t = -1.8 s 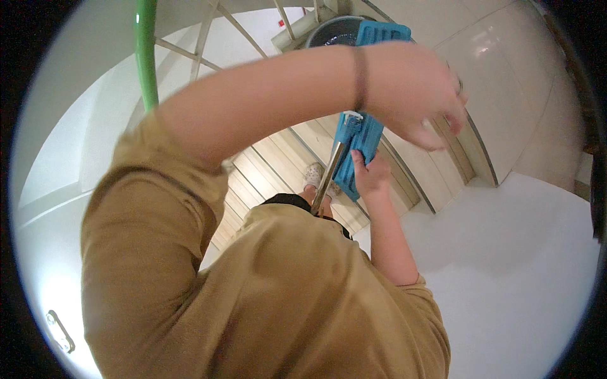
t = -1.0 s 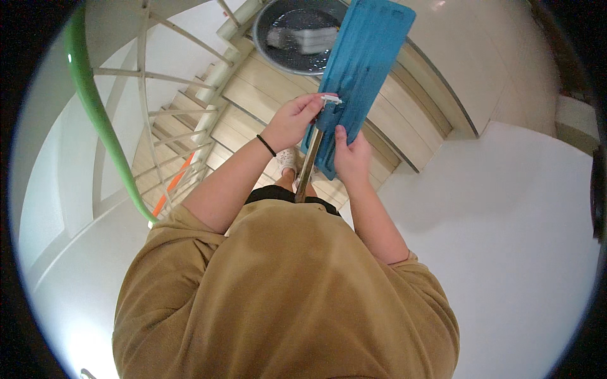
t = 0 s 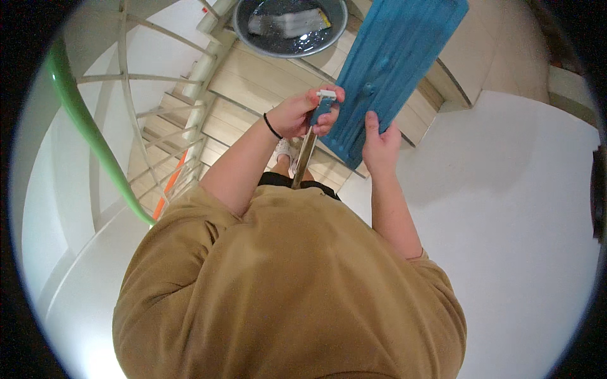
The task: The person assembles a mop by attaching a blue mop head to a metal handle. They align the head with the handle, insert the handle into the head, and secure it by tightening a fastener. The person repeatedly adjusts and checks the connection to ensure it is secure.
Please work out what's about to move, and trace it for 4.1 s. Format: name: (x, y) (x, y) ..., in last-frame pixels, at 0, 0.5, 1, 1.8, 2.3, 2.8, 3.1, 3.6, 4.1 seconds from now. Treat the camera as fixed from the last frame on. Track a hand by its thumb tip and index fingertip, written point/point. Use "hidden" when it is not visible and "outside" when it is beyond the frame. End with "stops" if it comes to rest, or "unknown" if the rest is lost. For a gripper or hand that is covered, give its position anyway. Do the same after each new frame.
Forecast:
blue flat mop head: (391, 70) (372, 54) (297, 63) (302, 61) (300, 63) (294, 65) (293, 68) (293, 67) (305, 56)
metal mop handle with blue tip: (304, 156) (303, 149) (313, 139) (311, 137) (309, 141) (304, 145) (301, 148) (300, 148) (297, 147)
left hand: (313, 90)/(343, 101) (314, 77)/(345, 89) (324, 78)/(346, 84) (311, 65)/(341, 90) (302, 64)/(334, 97) (299, 65)/(331, 99) (295, 68)/(331, 101) (306, 70)/(330, 102) (306, 64)/(324, 96)
right hand: (370, 112)/(367, 112) (379, 100)/(383, 95) (373, 59)/(361, 51) (375, 56)/(360, 48) (375, 68)/(359, 56) (370, 72)/(354, 61) (372, 75)/(355, 63) (380, 75)/(362, 62) (373, 83)/(353, 65)

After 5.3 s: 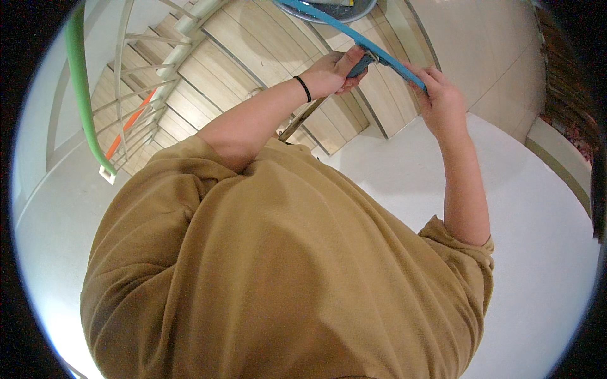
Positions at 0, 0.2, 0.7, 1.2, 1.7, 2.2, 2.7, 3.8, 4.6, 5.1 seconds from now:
blue flat mop head: (358, 37) (358, 36) (366, 36) (369, 37) (380, 45) (368, 42) (362, 39) (368, 40) (380, 45) (396, 51)
metal mop handle with blue tip: (302, 118) (301, 120) (367, 66) (370, 63) (371, 64) (307, 117) (373, 71) (378, 67) (379, 71) (377, 74)
left hand: (362, 47)/(356, 80) (376, 59)/(368, 76) (386, 71)/(375, 69) (389, 70)/(371, 68) (388, 72)/(371, 67) (390, 75)/(379, 76) (393, 77)/(383, 74) (396, 73)/(387, 71) (394, 79)/(386, 73) (387, 82)/(382, 77)
right hand: (414, 85)/(400, 62) (413, 88)/(401, 65) (426, 92)/(416, 70) (431, 89)/(423, 72) (423, 98)/(419, 80) (430, 98)/(415, 72) (414, 108)/(409, 62) (408, 89)/(372, 34) (406, 104)/(385, 45) (397, 112)/(393, 67)

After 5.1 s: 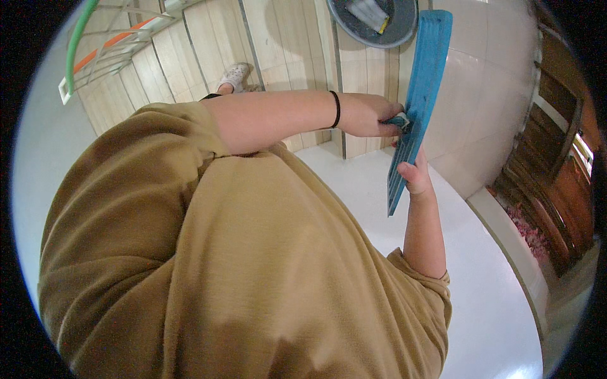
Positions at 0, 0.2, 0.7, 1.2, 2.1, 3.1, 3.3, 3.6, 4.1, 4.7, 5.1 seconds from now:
blue flat mop head: (419, 112) (423, 112) (407, 105) (405, 114) (402, 114) (396, 129) (388, 125) (393, 125) (389, 115) (381, 105) (383, 111)
metal mop handle with blue tip: (391, 121) (397, 123) (315, 124) (314, 134) (313, 131) (318, 133) (323, 131) (322, 137) (313, 138) (320, 130) (323, 134)
left hand: (397, 133)/(392, 125) (392, 128)/(391, 123) (379, 105)/(383, 112) (390, 108)/(391, 117) (380, 104)/(374, 103) (391, 123)/(379, 102) (397, 111)/(377, 100) (398, 111)/(378, 106) (393, 109)/(376, 103) (380, 88)/(371, 91) (381, 105)/(376, 92)
right hand: (396, 165)/(404, 120) (385, 164)/(394, 126) (359, 150)/(392, 104) (361, 157)/(394, 109) (361, 149)/(370, 101) (371, 153)/(384, 116) (363, 152)/(387, 111) (367, 146)/(398, 109) (354, 141)/(385, 102) (332, 131)/(387, 101) (346, 138)/(385, 98)

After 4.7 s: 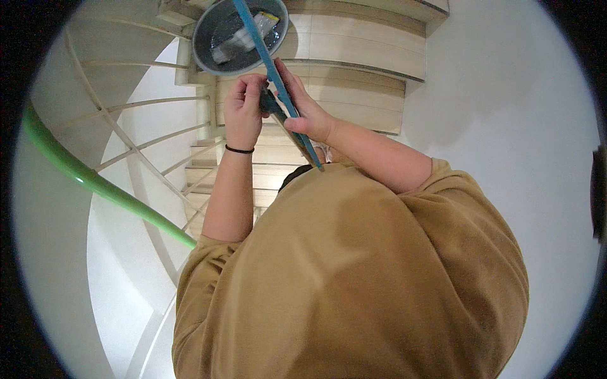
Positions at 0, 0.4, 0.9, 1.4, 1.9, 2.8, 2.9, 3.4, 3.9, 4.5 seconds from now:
blue flat mop head: (273, 74) (284, 69) (275, 66) (267, 74) (270, 62) (273, 45) (271, 44) (272, 32) (288, 29) (289, 42)
metal mop handle with blue tip: (292, 133) (294, 132) (290, 128) (285, 134) (280, 141) (282, 138) (283, 139) (295, 150) (298, 154) (315, 138)
left hand: (255, 77)/(266, 79) (272, 74)/(268, 74) (264, 66)/(263, 74) (251, 73)/(255, 85) (252, 72)/(256, 83) (238, 75)/(259, 76) (240, 72)/(261, 72) (252, 61)/(256, 45) (255, 54)/(276, 37) (295, 40)/(313, 33)
right hand: (281, 131)/(280, 60) (289, 120)/(283, 58) (281, 116)/(281, 53) (276, 128)/(269, 60) (281, 122)/(271, 74) (288, 129)/(275, 100) (289, 129)/(276, 102) (290, 110)/(280, 84) (296, 98)/(292, 67) (271, 42)/(269, 17)

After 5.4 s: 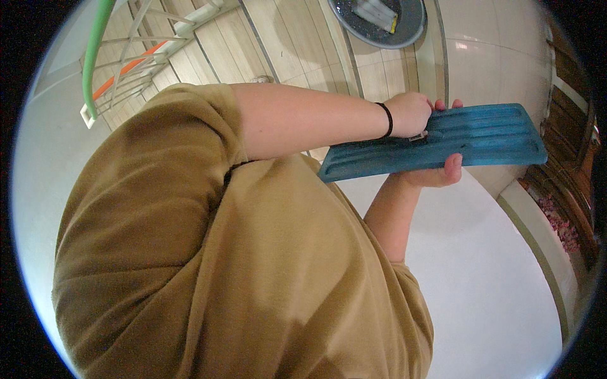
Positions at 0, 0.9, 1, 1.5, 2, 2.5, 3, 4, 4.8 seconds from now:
left hand: (425, 115)/(425, 119) (429, 121)/(436, 122) (429, 125)/(436, 123) (422, 116)/(431, 111) (421, 125)/(423, 118) (419, 142)/(425, 131) (422, 139)/(427, 128) (422, 143)/(421, 133) (429, 139)/(424, 133)
right hand: (456, 155)/(461, 107) (458, 163)/(462, 116) (461, 165)/(462, 117) (459, 136)/(456, 101) (459, 147)/(458, 107) (466, 168)/(465, 120) (469, 156)/(471, 115) (469, 123)/(459, 101) (477, 135)/(470, 104)

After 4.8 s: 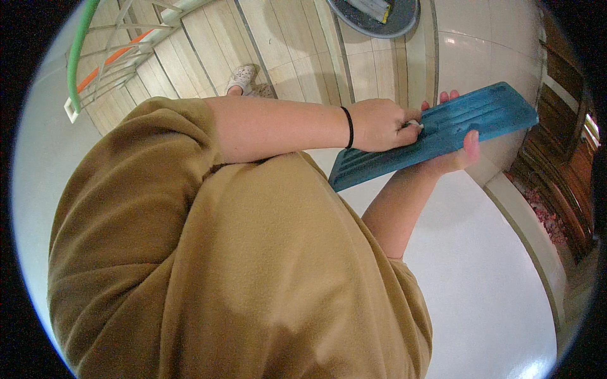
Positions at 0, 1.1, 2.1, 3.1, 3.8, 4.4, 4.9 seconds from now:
blue flat mop head: (438, 131) (442, 107) (428, 100) (420, 107) (412, 147) (428, 123) (421, 118)
metal mop handle with blue tip: (410, 124) (409, 114) (403, 128) (407, 130) (385, 154) (418, 136) (398, 139)
left hand: (418, 132)/(412, 125) (421, 121)/(405, 132) (424, 116)/(415, 134) (416, 145)/(404, 145) (382, 165)/(365, 160) (428, 143)/(423, 144) (413, 135)/(395, 143)
right hand: (471, 130)/(463, 97) (450, 92)/(445, 62) (417, 77)/(417, 38) (395, 90)/(389, 62) (383, 132)/(390, 112) (417, 94)/(410, 82) (426, 105)/(424, 75)

